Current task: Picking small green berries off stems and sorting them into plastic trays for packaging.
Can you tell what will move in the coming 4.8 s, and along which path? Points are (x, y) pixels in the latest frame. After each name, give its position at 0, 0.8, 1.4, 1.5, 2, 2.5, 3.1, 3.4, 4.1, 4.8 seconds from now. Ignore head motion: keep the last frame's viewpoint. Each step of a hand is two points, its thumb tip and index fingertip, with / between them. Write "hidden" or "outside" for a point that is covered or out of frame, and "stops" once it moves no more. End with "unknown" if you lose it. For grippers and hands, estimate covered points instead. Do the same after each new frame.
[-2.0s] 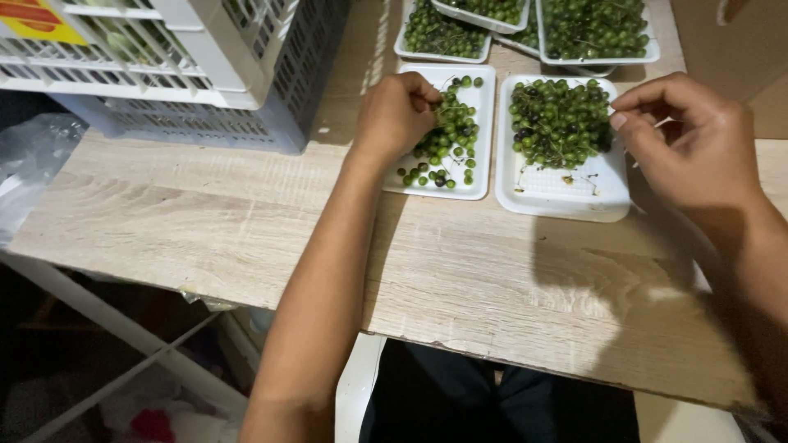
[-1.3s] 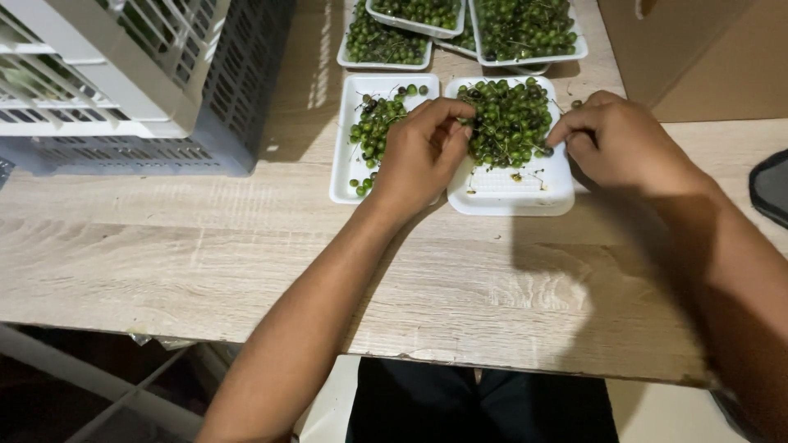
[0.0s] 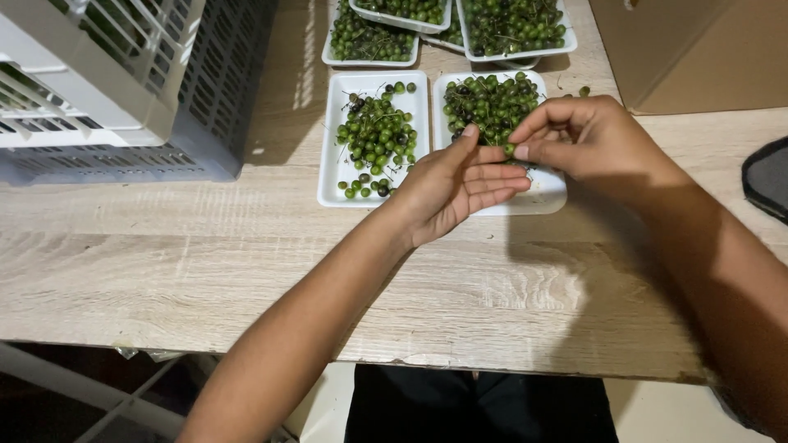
small green berry: (508, 149) (464, 163) (472, 169) (473, 170) (468, 167) (457, 158) (459, 161) (462, 165) (469, 170) (469, 170)
dark purple berry: hidden hidden (515, 148) (511, 151) (478, 168) (470, 155) (472, 160) (474, 164) (482, 170) (481, 170)
dull green berry: hidden hidden hidden hidden hidden hidden (529, 161) (529, 161) (506, 153) (584, 95)
left hand: (475, 127)/(510, 154) (458, 118)/(495, 139) (473, 127)/(506, 149) (475, 127)/(508, 150) (464, 123)/(497, 142) (450, 114)/(484, 129) (456, 114)/(492, 135) (465, 119)/(496, 141) (472, 127)/(505, 149) (471, 125)/(504, 150)
right hand: (520, 152)/(510, 143) (542, 170)/(537, 166) (523, 163)/(517, 149) (512, 168)/(501, 153) (536, 125)/(547, 122) (532, 158)/(526, 152) (535, 136)/(519, 118) (532, 151)/(514, 131) (515, 168)/(510, 147) (590, 99)/(586, 87)

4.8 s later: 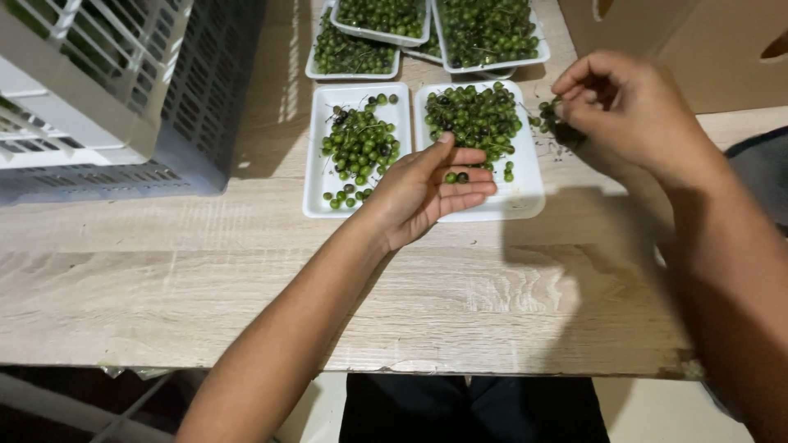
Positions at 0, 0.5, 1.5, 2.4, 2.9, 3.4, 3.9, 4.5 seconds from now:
dark purple berry: (462, 177) (462, 178) (458, 174) (459, 176) (467, 181) (468, 185) (457, 175) (448, 168)
pair of green berries: (508, 171) (508, 171) (508, 171) (513, 169) (478, 167) (477, 174) (464, 169) (454, 162)
left hand: (450, 134)/(484, 157) (450, 135)/(484, 158) (440, 132)/(477, 154) (445, 133)/(481, 156) (453, 138)/(487, 161) (455, 140)/(489, 168) (443, 134)/(478, 156) (435, 127)/(469, 148)
right hand: (563, 106)/(558, 95) (576, 110)/(560, 112) (522, 172)/(519, 166) (519, 180)/(508, 176) (485, 172)/(471, 163) (486, 166)/(473, 166) (503, 137)/(497, 146) (511, 165)/(505, 170)

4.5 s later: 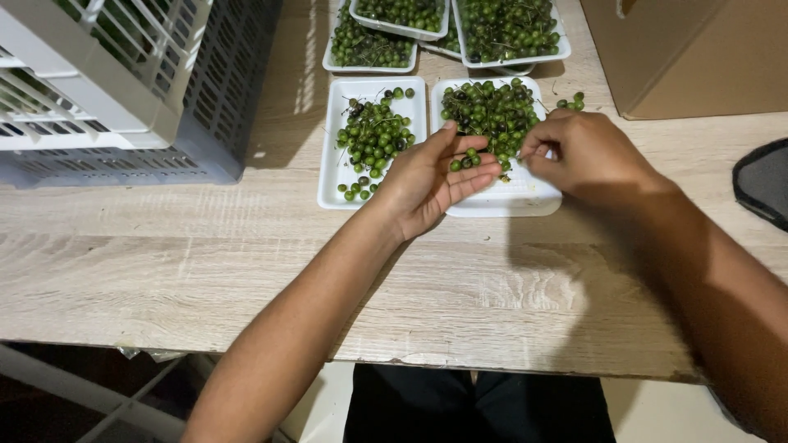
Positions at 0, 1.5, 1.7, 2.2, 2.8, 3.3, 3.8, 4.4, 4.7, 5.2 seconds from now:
small green berry: (521, 159) (583, 127) (581, 128) hidden hidden hidden hidden hidden hidden hidden
small green berry: hidden hidden hidden (507, 165) (515, 166) (507, 158) (474, 153) hidden hidden hidden
small green berry: hidden hidden hidden hidden hidden hidden hidden (485, 190) (492, 181) (509, 152)
right hand: (529, 162)/(522, 167) (583, 132)/(581, 137) (599, 123)/(581, 126) (523, 166)/(507, 164) (531, 168)/(520, 163) (514, 166)/(509, 159) (507, 151)/(497, 158) (503, 186)/(488, 179) (498, 191)/(491, 187) (512, 160)/(503, 160)

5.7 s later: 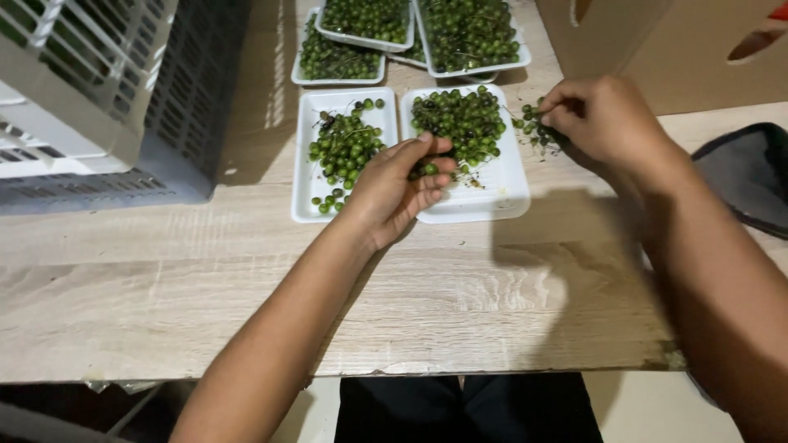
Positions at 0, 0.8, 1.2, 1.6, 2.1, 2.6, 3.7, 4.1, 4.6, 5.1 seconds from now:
small green berry: hidden hidden (494, 179) (494, 179) (487, 182) (557, 106) hidden hidden hidden hidden
small green berry: hidden hidden hidden hidden hidden (497, 169) (497, 163) (475, 162) (448, 177) (441, 170)
left hand: (428, 138)/(450, 146) (430, 138)/(451, 148) (427, 137)/(450, 148) (428, 137)/(451, 146) (428, 138)/(451, 147) (430, 138)/(451, 147) (429, 139)/(452, 148) (431, 139)/(458, 152) (434, 138)/(465, 156) (428, 133)/(458, 150)
right hand: (551, 111)/(540, 112) (524, 131)/(503, 125) (525, 137)/(509, 137) (504, 176)/(498, 180) (496, 187)/(492, 182) (565, 102)/(561, 102) (509, 169)/(504, 169) (487, 171)/(472, 152) (483, 143)/(464, 142) (515, 141)/(495, 142)

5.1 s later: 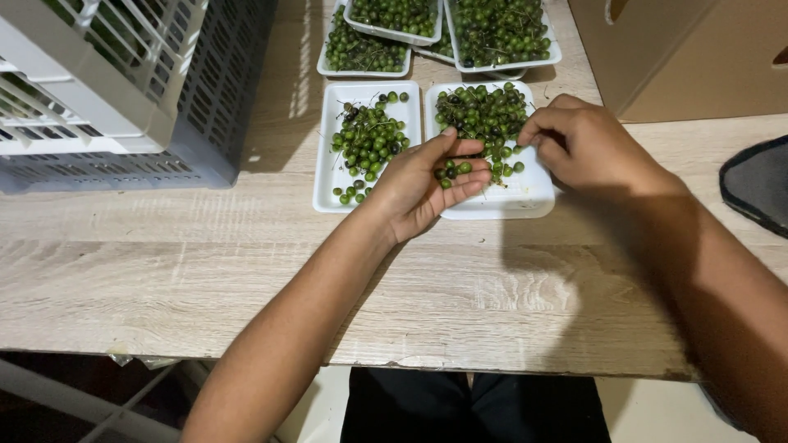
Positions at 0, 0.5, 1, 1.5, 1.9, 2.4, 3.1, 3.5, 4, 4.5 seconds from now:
green berry with stem: (518, 166) (524, 172) (533, 164) (519, 159) (524, 158) (524, 170) (503, 163) (495, 169) (470, 170) hidden
small green berry: hidden hidden (511, 182) (511, 182) (511, 182) (511, 182) (492, 168) (486, 171) (460, 182) hidden
right hand: (541, 141)/(520, 141) (522, 195)/(523, 187) (523, 174)/(516, 184) (528, 157)/(504, 150) (529, 163)/(508, 154) (518, 180)/(513, 183) (497, 176)/(487, 165) (499, 178)/(486, 168) (512, 151)/(498, 138) (506, 184)/(498, 173)

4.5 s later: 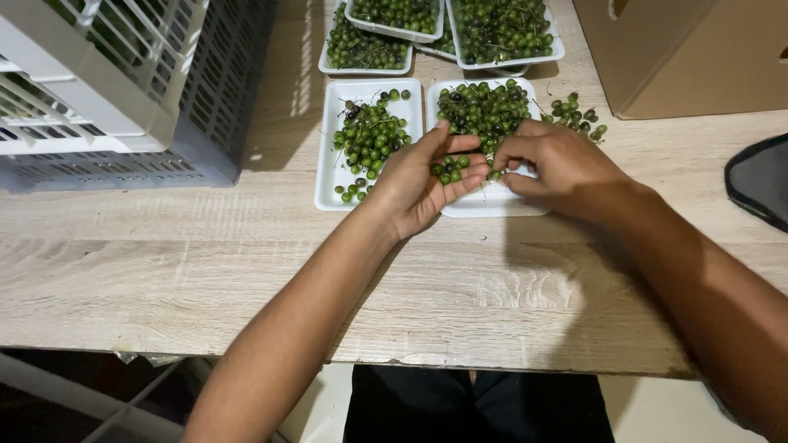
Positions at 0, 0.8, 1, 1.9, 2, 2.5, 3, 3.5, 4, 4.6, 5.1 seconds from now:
small green berry: (496, 175) (484, 165) hidden hidden hidden hidden hidden hidden hidden hidden hidden
small green berry: hidden hidden hidden hidden hidden (518, 153) (518, 153) (518, 153) (516, 144) (491, 157) (481, 161)
left hand: (441, 122)/(477, 143) (468, 140)/(493, 154) (479, 155)/(490, 149) (469, 151)/(487, 155) (469, 151)/(488, 155) (470, 151)/(489, 155) (468, 148)/(486, 155) (453, 128)/(482, 152) (451, 128)/(484, 152) (450, 127)/(490, 159) (450, 121)/(491, 152)
right hand: (508, 181)/(500, 170) (497, 167)/(480, 150) (521, 136)/(507, 122) (522, 157)/(509, 149) (525, 161)/(517, 147) (529, 148)/(522, 143) (518, 162)/(517, 150) (527, 159)/(510, 137) (525, 155)/(514, 150) (505, 173)/(495, 155) (509, 151)/(489, 144)

